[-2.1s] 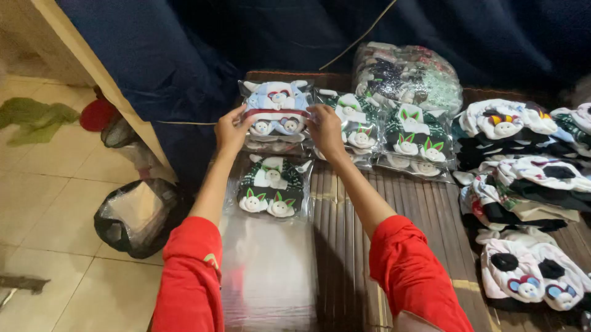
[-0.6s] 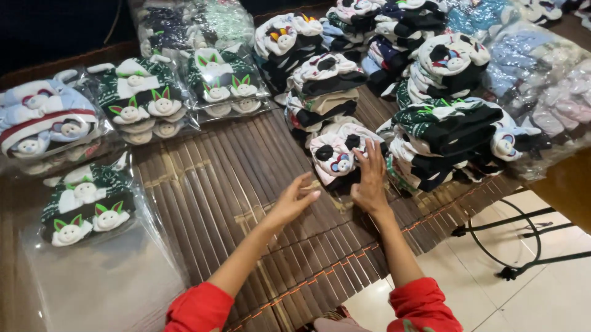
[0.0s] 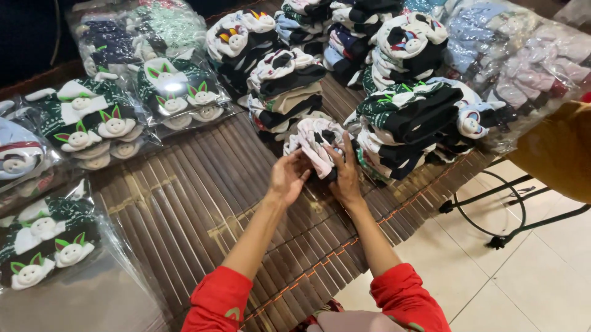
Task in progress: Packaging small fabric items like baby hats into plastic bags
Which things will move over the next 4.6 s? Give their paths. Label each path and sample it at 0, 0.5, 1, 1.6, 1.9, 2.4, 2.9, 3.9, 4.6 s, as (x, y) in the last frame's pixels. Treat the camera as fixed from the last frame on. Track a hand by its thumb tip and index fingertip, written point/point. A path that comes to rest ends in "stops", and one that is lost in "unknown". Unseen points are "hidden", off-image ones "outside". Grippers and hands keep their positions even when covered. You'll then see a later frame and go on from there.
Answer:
white and pink baby hat with ears: (319, 148) (291, 189) (234, 242) (217, 260) (223, 254) (220, 251) (215, 253) (217, 250) (219, 246)
white baby bootie with mouse face: (331, 140) (291, 184) (241, 240) (241, 246) (261, 226) (266, 217) (269, 220) (241, 247) hidden
white baby bootie with mouse face: (309, 146) (281, 188) (220, 261) (193, 277) (200, 281) (203, 276) (196, 279) (185, 280) (185, 280)
left hand: (294, 153)/(303, 147) (256, 163)/(282, 160) (190, 240)/(185, 222) (235, 288)/(222, 270) (232, 295)/(224, 263) (239, 271)/(242, 257) (238, 259)/(238, 264) (227, 240)/(226, 242) (229, 263)/(233, 243)
right hand: (321, 166)/(324, 146) (292, 211)/(284, 191) (247, 289)/(224, 254) (251, 255)/(239, 242) (265, 226)/(261, 216) (274, 215)/(273, 207) (280, 212)/(274, 207) (248, 268)/(233, 263) (259, 265)/(249, 261)

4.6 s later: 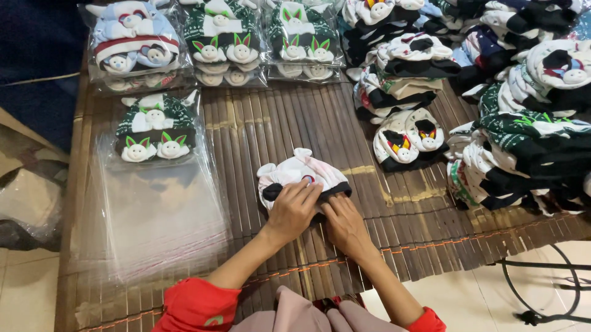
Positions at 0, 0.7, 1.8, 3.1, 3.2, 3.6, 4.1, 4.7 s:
white and pink baby hat with ears: (303, 181) (301, 185) (307, 188) (303, 188) (305, 188) (303, 187) (297, 189) (300, 194)
white baby bootie with mouse face: hidden hidden hidden (325, 208) (325, 208) (325, 208) (325, 208) (322, 221)
white baby bootie with mouse face: (273, 194) (273, 194) (283, 199) hidden hidden hidden (293, 228) (301, 227)
left hand: (313, 198)/(325, 182) (310, 203)/(321, 191) (291, 227)/(284, 217) (282, 223)/(297, 210) (284, 223)/(297, 211) (286, 223)/(292, 218) (283, 220)/(287, 218) (306, 230)/(308, 227)
right hand: (327, 214)/(321, 206) (333, 228)/(326, 213) (298, 213)/(294, 196) (297, 243)/(291, 228) (297, 243)/(290, 227) (297, 240)/(286, 227) (337, 204)/(332, 192) (338, 215)/(332, 216)

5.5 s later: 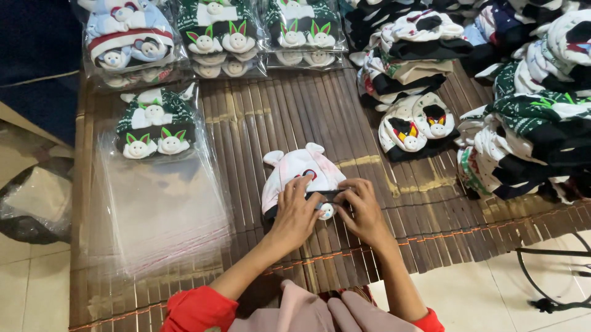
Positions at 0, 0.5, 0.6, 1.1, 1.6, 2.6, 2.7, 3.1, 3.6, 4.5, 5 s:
white and pink baby hat with ears: (301, 179) (300, 180) (301, 179) (307, 178) (308, 183) (311, 181) (310, 180) (310, 181) (310, 181) (323, 173) (323, 173)
white baby bootie with mouse face: (325, 210) (326, 211) (326, 210) (325, 212) (318, 211) (297, 208) stops
white baby bootie with mouse face: hidden hidden hidden (302, 218) (290, 220) (290, 221) (290, 221) (292, 222) (292, 222) (322, 205) (322, 205)
left hand: (322, 211)/(319, 200) (323, 206)/(318, 206) (323, 203)/(321, 203) (299, 196)/(305, 193) (278, 216)/(281, 214) (286, 219)/(283, 211) (287, 219)/(283, 211) (287, 218)/(283, 216) (288, 221)/(288, 206) (263, 197)/(266, 191) (217, 196)/(209, 195)
right hand: (337, 207)/(338, 203) (337, 205)/(337, 203) (337, 204)/(337, 201) (339, 203)/(335, 200) (302, 220)/(303, 218) (299, 217)/(298, 217) (298, 217)/(298, 216) (299, 216)/(297, 216) (302, 217)/(302, 206) (283, 232)/(285, 200) (314, 210)/(297, 196)

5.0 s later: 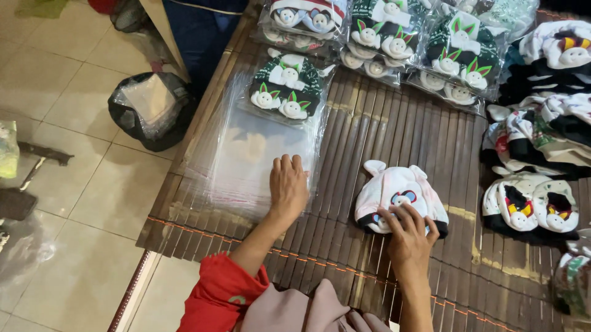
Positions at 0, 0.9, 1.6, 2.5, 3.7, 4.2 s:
white and pink baby hat with ears: (401, 196) (401, 196) (401, 196) (411, 198) (424, 209) (430, 203)
white baby bootie with mouse face: (488, 226) (488, 226) (488, 226) (478, 232) hidden hidden
white baby bootie with mouse face: (380, 223) (380, 223) (380, 223) (380, 223) (453, 248) hidden
clear plastic bag: (263, 161) (322, 196) (331, 197) (330, 178) (350, 176) (353, 172)
left hand: (305, 170)/(298, 166) (353, 205)/(356, 200) (335, 231)/(333, 223) (312, 232)/(335, 210) (331, 226)/(330, 230) (337, 202)/(357, 198)
right hand: (390, 228)/(382, 208) (403, 248)/(397, 213) (354, 261)/(347, 244) (448, 223)/(471, 219) (438, 225)/(442, 212) (422, 232)/(440, 211)

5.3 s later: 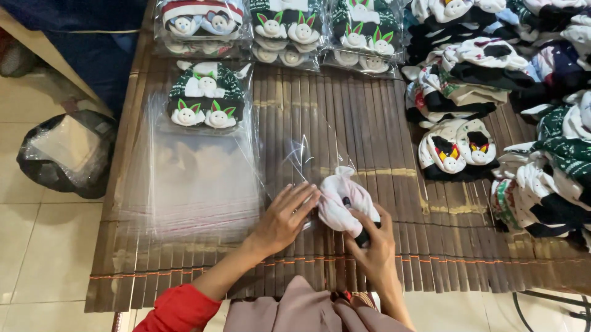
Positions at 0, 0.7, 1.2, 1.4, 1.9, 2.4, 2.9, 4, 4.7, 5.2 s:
white and pink baby hat with ears: (346, 203) (337, 195) (338, 196) (336, 195) (336, 195) (336, 194) (336, 192) (335, 191) (351, 193) (340, 195)
white baby bootie with mouse face: hidden (352, 226) (353, 230) (353, 228) (354, 227) (353, 226) (352, 225) (359, 216) (362, 215) (364, 214)
clear plastic bag: (305, 175) (320, 179) (331, 179) (334, 177) (334, 178) (335, 181) (330, 178) (321, 176) (327, 177) (327, 180)
left hand: (299, 213)/(318, 191) (320, 236)/(334, 214) (328, 256)/(326, 214) (326, 239)/(325, 214) (316, 238)/(324, 220) (309, 228)/(323, 222) (316, 237)/(327, 232) (338, 234)/(339, 229) (332, 220)/(332, 202) (313, 218)/(317, 189)
right hand: (347, 238)/(352, 212) (324, 247)/(347, 198) (366, 229)/(367, 207) (372, 225)/(361, 215) (357, 239)/(363, 207) (349, 242)/(359, 208) (353, 235)/(362, 211) (331, 230)/(330, 206) (367, 227)/(369, 212) (342, 237)/(343, 218)

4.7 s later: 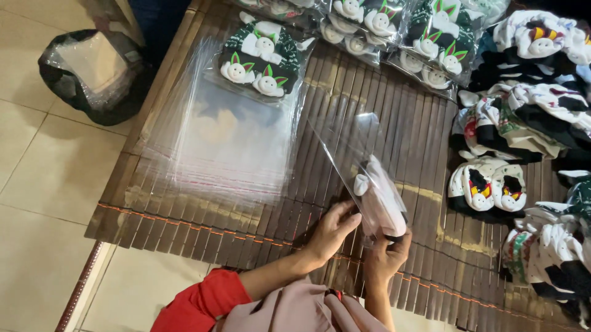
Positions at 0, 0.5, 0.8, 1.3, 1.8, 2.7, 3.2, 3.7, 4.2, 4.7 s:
white and pink baby hat with ears: (380, 198) (372, 198) (363, 189) (363, 192) (365, 191) (358, 144) (375, 153) (369, 160) (369, 165) (369, 167)
white baby bootie with mouse face: (390, 224) (391, 224) (383, 222) (379, 222) (385, 216) (384, 198) (384, 186) (376, 192) (375, 197) (377, 200)
white baby bootie with mouse face: hidden hidden hidden (349, 225) (345, 225) (336, 173) (349, 179) (342, 182) (341, 186) (343, 189)
clear plastic bag: (362, 175) (364, 179) (354, 174) (358, 177) (356, 179) (352, 167) (368, 185) (360, 187) (360, 190) (361, 193)
left hand: (357, 219)/(360, 202) (341, 213)/(351, 185) (337, 219)/(323, 184) (368, 289)/(374, 252) (367, 294)/(366, 259) (368, 287)/(374, 249) (329, 248)/(334, 241) (322, 200)/(307, 172) (312, 200)/(304, 171) (320, 203)/(304, 167)
right hand: (385, 236)/(393, 222) (359, 238)/(367, 221) (342, 238)/(346, 205) (393, 246)/(392, 226) (351, 240)/(356, 213) (340, 191)/(349, 162) (384, 255)/(380, 249) (395, 206)/(409, 203) (400, 218)/(413, 206) (399, 217)/(414, 198)

